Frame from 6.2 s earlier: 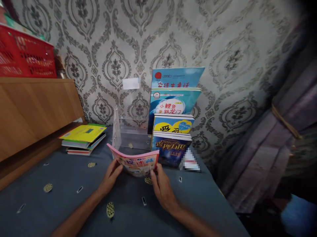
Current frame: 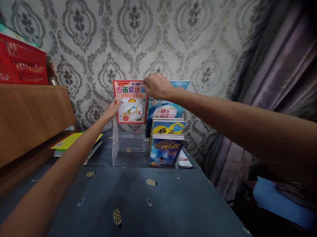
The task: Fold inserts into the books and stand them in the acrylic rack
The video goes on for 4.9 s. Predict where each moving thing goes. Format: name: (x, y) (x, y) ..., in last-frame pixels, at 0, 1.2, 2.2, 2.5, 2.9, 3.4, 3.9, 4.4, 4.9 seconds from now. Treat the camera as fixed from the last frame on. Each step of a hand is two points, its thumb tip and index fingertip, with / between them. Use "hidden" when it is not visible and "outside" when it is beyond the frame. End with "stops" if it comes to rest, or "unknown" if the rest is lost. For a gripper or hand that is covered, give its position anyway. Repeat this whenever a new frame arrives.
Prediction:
yellow arithmetic workbook: (70, 141) (75, 142) (81, 157) (86, 191) (109, 208) (135, 218) (134, 218) (136, 221) (137, 219)
left hand: (121, 98)/(124, 101) (102, 133)/(98, 133) (92, 174)/(95, 164) (98, 218)/(103, 199) outside/(134, 214) (130, 193)/(130, 190) (125, 184)/(124, 181) (124, 183)/(122, 183) (123, 184)/(121, 184)
right hand: (146, 86)/(144, 87) (132, 192)/(125, 190) (133, 193)/(126, 194) (134, 190)/(127, 188) (132, 193)/(125, 191) (136, 203)/(128, 195) (141, 200)/(134, 191) (146, 194)/(138, 188) (147, 194)/(140, 188)

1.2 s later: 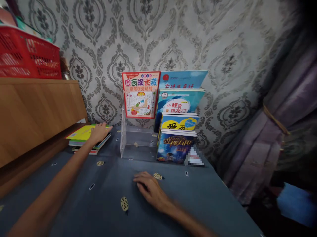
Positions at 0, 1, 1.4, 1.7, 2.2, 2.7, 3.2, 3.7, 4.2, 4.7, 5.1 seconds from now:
yellow arithmetic workbook: (87, 133) (92, 147) (96, 178) (117, 195) (141, 208) (140, 207) (142, 210) (143, 209) (144, 210) stops
left hand: (111, 126)/(107, 126) (101, 163)/(104, 155) (107, 203)/(111, 186) (145, 228)/(141, 203) (137, 184)/(137, 182) (132, 175)/(131, 173) (131, 175)/(129, 174) stops
right hand: (139, 184)/(132, 181) (139, 184)/(133, 185) (141, 181)/(134, 179) (139, 185)/(132, 182) (143, 194)/(135, 186) (148, 192)/(141, 183) (152, 187)/(145, 180) (154, 187)/(146, 180) (153, 187)/(146, 181) (149, 196)/(142, 190) (140, 216)/(132, 203)

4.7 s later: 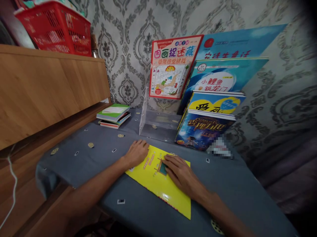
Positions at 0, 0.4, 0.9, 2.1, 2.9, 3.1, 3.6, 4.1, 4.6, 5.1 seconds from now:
yellow arithmetic workbook: (159, 176) (159, 175) (158, 173) (156, 166) (162, 142) (160, 134) (157, 133) (158, 137) (151, 154) (145, 165)
left hand: (147, 149)/(147, 150) (147, 149)/(147, 150) (148, 152)/(148, 151) (157, 177)/(153, 176) (148, 128)/(140, 138) (144, 120)/(145, 129) (140, 116)/(143, 118) (143, 123)/(144, 123) (152, 129)/(149, 133) (157, 148)/(156, 146)
right hand: (166, 168)/(159, 162) (156, 179)/(148, 169) (167, 166)/(162, 158) (179, 168)/(169, 166) (176, 156)/(172, 148) (166, 151)/(164, 144) (163, 144)/(163, 140) (166, 146)/(167, 144) (172, 159)/(164, 161) (179, 164)/(177, 161)

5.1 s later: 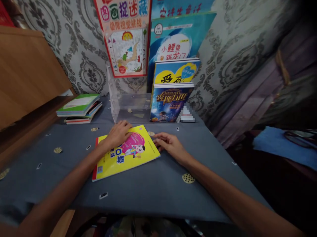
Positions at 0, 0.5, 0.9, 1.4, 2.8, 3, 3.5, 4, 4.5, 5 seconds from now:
yellow arithmetic workbook: (125, 151) (125, 149) (124, 149) (124, 151) (121, 152) (121, 152) (125, 150) (125, 152) (132, 149) (133, 146)
left hand: (133, 132)/(133, 130) (149, 160)/(145, 153) (145, 152)/(146, 156) (147, 157)/(146, 158) (148, 156)/(147, 159) (148, 157)/(148, 159) (138, 146)/(136, 148) (114, 140)/(112, 137) (118, 145)/(117, 139) (141, 173)/(140, 163)
right hand: (154, 140)/(152, 138) (156, 139)/(153, 136) (155, 140)/(151, 139) (154, 141)/(151, 142) (153, 144)/(150, 144) (153, 144)/(150, 146) (154, 148)/(152, 154) (155, 144)/(152, 147) (149, 133)/(145, 132) (149, 137)/(144, 133)

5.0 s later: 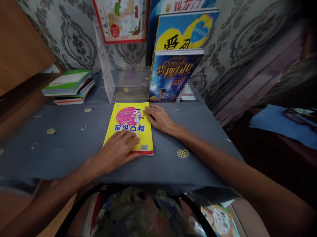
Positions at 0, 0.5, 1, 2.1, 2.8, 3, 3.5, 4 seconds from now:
yellow arithmetic workbook: (130, 126) (130, 128) (130, 129) (131, 128) (125, 101) (122, 101) (127, 120) (123, 111)
left hand: (138, 151)/(137, 142) (145, 155)/(145, 150) (145, 156)/(145, 152) (119, 114)/(119, 114) (101, 95)/(108, 88) (101, 98)/(107, 92) (107, 108)/(111, 111) (103, 104)/(109, 110)
right hand: (147, 117)/(142, 113) (153, 139)/(147, 139) (154, 146)/(147, 146) (145, 129)/(141, 120) (146, 102)/(146, 103) (150, 104)/(144, 106) (151, 118)/(147, 124) (145, 110)/(134, 101)

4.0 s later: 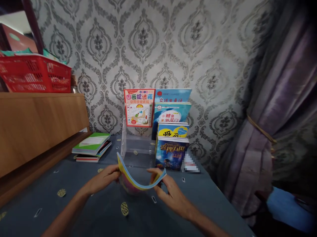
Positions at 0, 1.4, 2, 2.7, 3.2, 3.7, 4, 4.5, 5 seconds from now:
yellow arithmetic workbook: (137, 183) (135, 96) (133, 93) (134, 96) (135, 96) (134, 96) (134, 96) (135, 96) (137, 103)
left hand: (123, 174)/(126, 180) (122, 102)/(124, 98) (129, 106)/(130, 104) (130, 107)/(130, 107) (131, 108)/(131, 107) (127, 108)/(127, 106) stops
right hand: (154, 184)/(145, 174) (149, 95)/(149, 96) (146, 93)/(148, 97) (146, 98)/(147, 98) (150, 95)/(149, 93) (150, 93)/(147, 91) (146, 100)/(145, 97) (144, 100)/(145, 98) (149, 85)/(149, 79)

